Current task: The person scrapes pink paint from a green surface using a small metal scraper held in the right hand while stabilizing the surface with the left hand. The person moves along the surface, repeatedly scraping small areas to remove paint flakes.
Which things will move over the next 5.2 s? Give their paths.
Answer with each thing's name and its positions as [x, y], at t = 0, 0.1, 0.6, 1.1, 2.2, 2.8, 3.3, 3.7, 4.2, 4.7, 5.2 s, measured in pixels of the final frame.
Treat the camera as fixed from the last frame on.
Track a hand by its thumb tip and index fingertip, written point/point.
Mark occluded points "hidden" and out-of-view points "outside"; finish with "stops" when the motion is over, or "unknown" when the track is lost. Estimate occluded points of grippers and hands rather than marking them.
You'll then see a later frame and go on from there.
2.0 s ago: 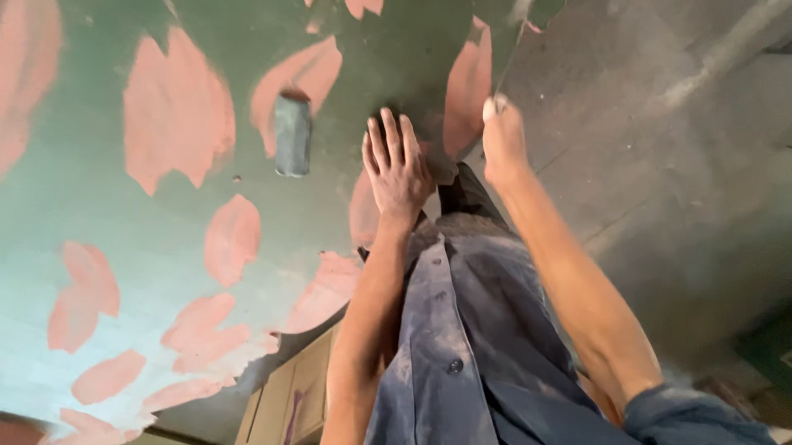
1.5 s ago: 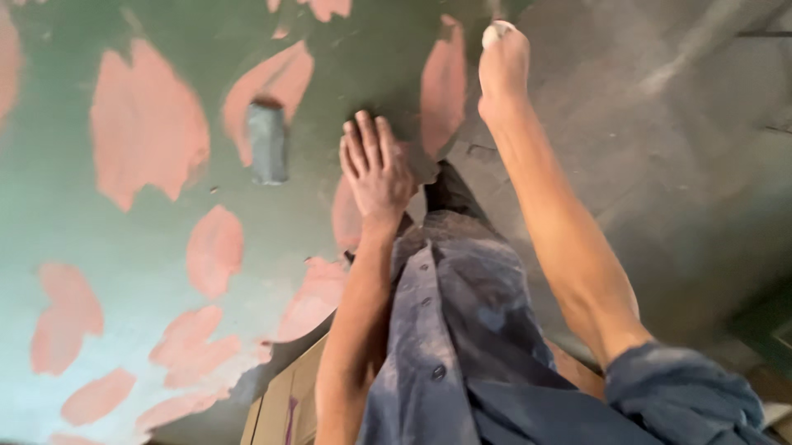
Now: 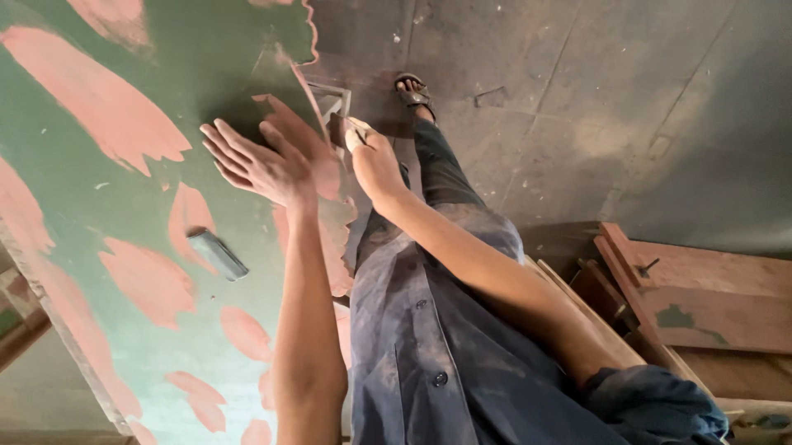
small flat gray scraper (sanding strip): [359, 133] [346, 134] [356, 104] [363, 52] [360, 81] [365, 107] [351, 56] [352, 55] [352, 61] [345, 61] [346, 68]
left hand: [263, 118]/[215, 116] [261, 122]/[216, 118] [278, 109]/[233, 103] [283, 93]/[238, 87] [283, 105]/[238, 98] [284, 108]/[241, 102] stops
right hand: [350, 130]/[341, 127] [339, 129]/[325, 125] [346, 100]/[341, 105] [361, 62]/[355, 71] [361, 96]/[350, 100] [352, 100]/[345, 103] [352, 63]/[338, 62] [352, 69]/[335, 58] [344, 79]/[340, 77] [340, 77]/[325, 75] [338, 72]/[336, 76]

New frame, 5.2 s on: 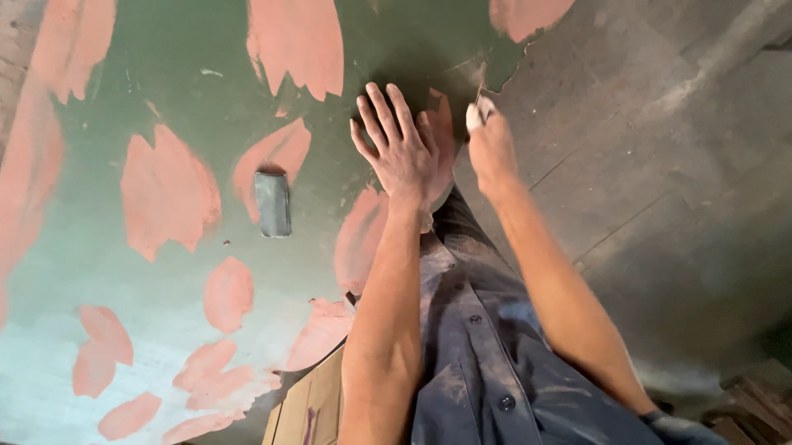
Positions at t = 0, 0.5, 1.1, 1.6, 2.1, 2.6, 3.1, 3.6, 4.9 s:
small flat gray scraper (sanding strip): [481, 111] [464, 143] [448, 136] [440, 144] [448, 101] [498, 135] [460, 99] [498, 98] [469, 111]
left hand: [420, 115]/[389, 87] [415, 114]/[383, 86] [404, 117]/[373, 89] [400, 117]/[369, 89] [401, 119]/[369, 92] [404, 118]/[371, 90] [404, 115]/[372, 88] [407, 116]/[376, 88] [411, 115]/[379, 87]
right hand: [475, 110]/[465, 110] [459, 122]/[451, 127] [444, 128]/[441, 126] [436, 132]/[432, 142] [445, 105]/[437, 115] [518, 141]/[497, 128] [456, 96]/[449, 108] [524, 107]/[506, 93] [466, 113]/[465, 104]

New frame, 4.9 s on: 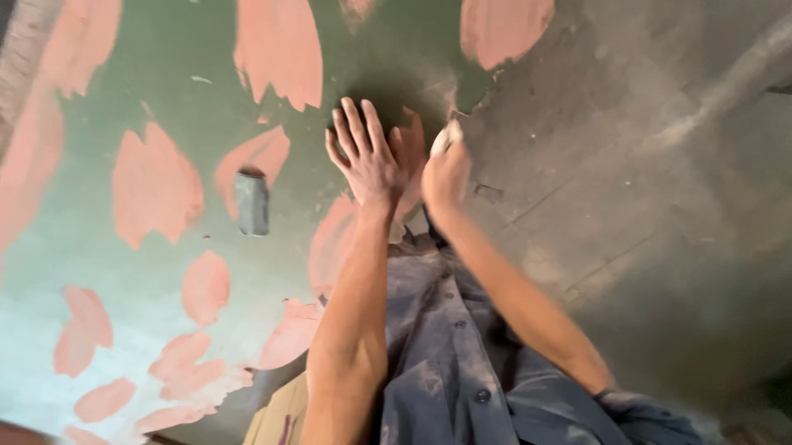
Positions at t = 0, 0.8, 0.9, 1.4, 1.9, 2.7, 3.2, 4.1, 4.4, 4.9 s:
small flat gray scraper (sanding strip): [450, 130] [466, 218] [495, 214] [447, 187] [437, 154] [418, 94] [386, 112] [394, 152] [397, 170] [415, 162]
left hand: [391, 129]/[361, 101] [382, 124]/[361, 98] [398, 162]/[389, 142] [432, 198]/[439, 180] [448, 92]/[438, 82] [419, 91]/[402, 98] [377, 104]/[389, 128] [389, 154]/[396, 139] [401, 175]/[385, 153] [420, 167]/[404, 147]
right hand: [446, 132]/[448, 123] [480, 220]/[465, 211] [516, 219]/[498, 202] [457, 167]/[453, 131] [459, 21]/[435, 18] [340, 59]/[294, 27] [335, 73]/[291, 40] [356, 74]/[312, 38] [363, 83]/[318, 45] [379, 92]/[333, 51]

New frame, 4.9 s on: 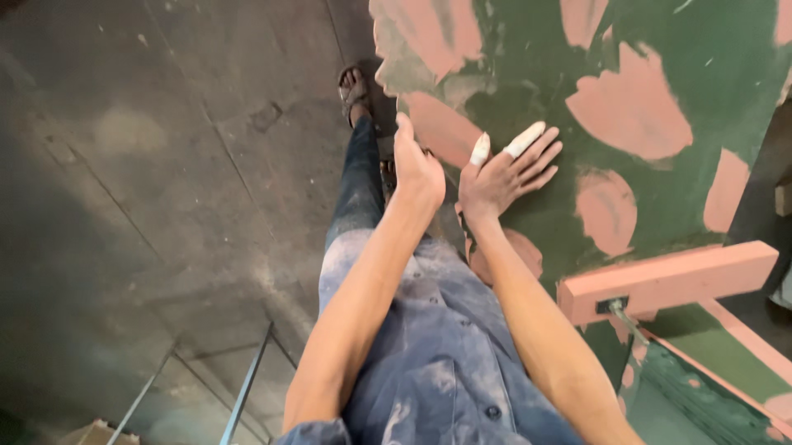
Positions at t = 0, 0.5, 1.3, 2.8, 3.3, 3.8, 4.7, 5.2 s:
small flat gray scraper (sanding strip): [409, 128] [406, 151] [398, 142] [382, 125] [378, 123] [381, 127] [387, 127] [389, 129]
left hand: [397, 125]/[419, 117] [388, 136]/[408, 123] [373, 119]/[413, 108] [352, 84]/[408, 105] [357, 75]/[403, 88] [356, 73]/[400, 86] [352, 71]/[402, 76] [354, 82]/[406, 83]

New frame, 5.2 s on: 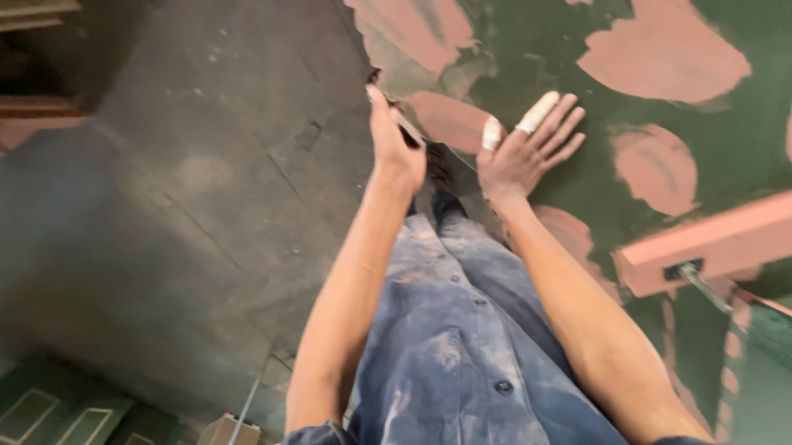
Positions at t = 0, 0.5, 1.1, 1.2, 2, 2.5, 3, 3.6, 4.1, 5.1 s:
small flat gray scraper (sanding strip): [407, 129] [415, 142] [431, 152] [432, 149] [430, 153] [417, 155] [399, 132] [395, 149] [452, 178] [483, 177]
left hand: [365, 93]/[416, 81] [386, 115]/[421, 106] [414, 128]/[419, 114] [413, 126]/[419, 117] [393, 137]/[419, 120] [378, 126]/[423, 111] [353, 102]/[411, 95] [384, 158]/[386, 126] [428, 202]/[450, 165] [463, 185]/[478, 147]
right hand: [493, 117]/[556, 95] [493, 116]/[558, 95] [494, 117]/[558, 94] [493, 118]/[557, 95] [493, 119]/[558, 96] [491, 122]/[555, 100] [489, 126]/[554, 106] [492, 128]/[556, 107] [491, 124]/[555, 102] [551, 235]/[584, 228]

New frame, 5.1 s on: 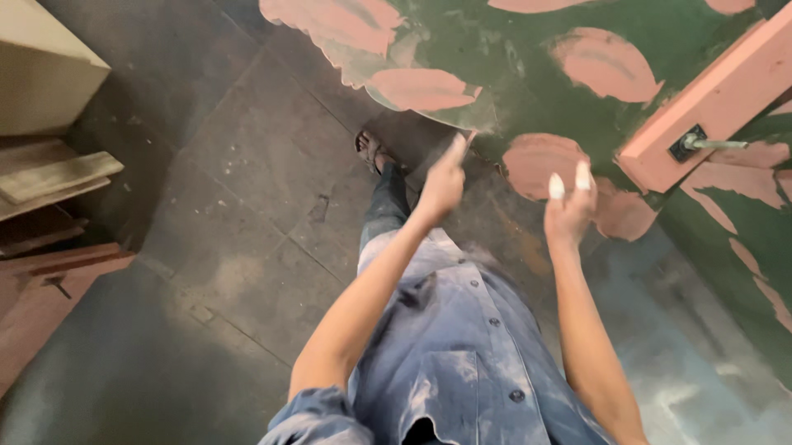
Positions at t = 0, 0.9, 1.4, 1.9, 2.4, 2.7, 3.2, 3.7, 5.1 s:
small flat gray scraper (sanding strip): [465, 142] [414, 132] [475, 141] [467, 155] [465, 169] [458, 172] [445, 173] [436, 167] [434, 172]
left hand: [450, 156]/[450, 118] [416, 117]/[415, 115] [468, 125]/[460, 106] [486, 170]/[478, 160] [465, 186]/[466, 170] [474, 192]/[462, 174] [447, 187]/[451, 162] [438, 180]/[451, 159] [425, 155]/[439, 155]
right hand: [554, 179]/[582, 162] [539, 199]/[579, 173] [525, 214]/[582, 178] [528, 162]/[577, 153] [525, 159]/[575, 157] [520, 164]/[571, 162] [511, 161]/[563, 160] [505, 155]/[557, 155] [504, 154]/[557, 155]

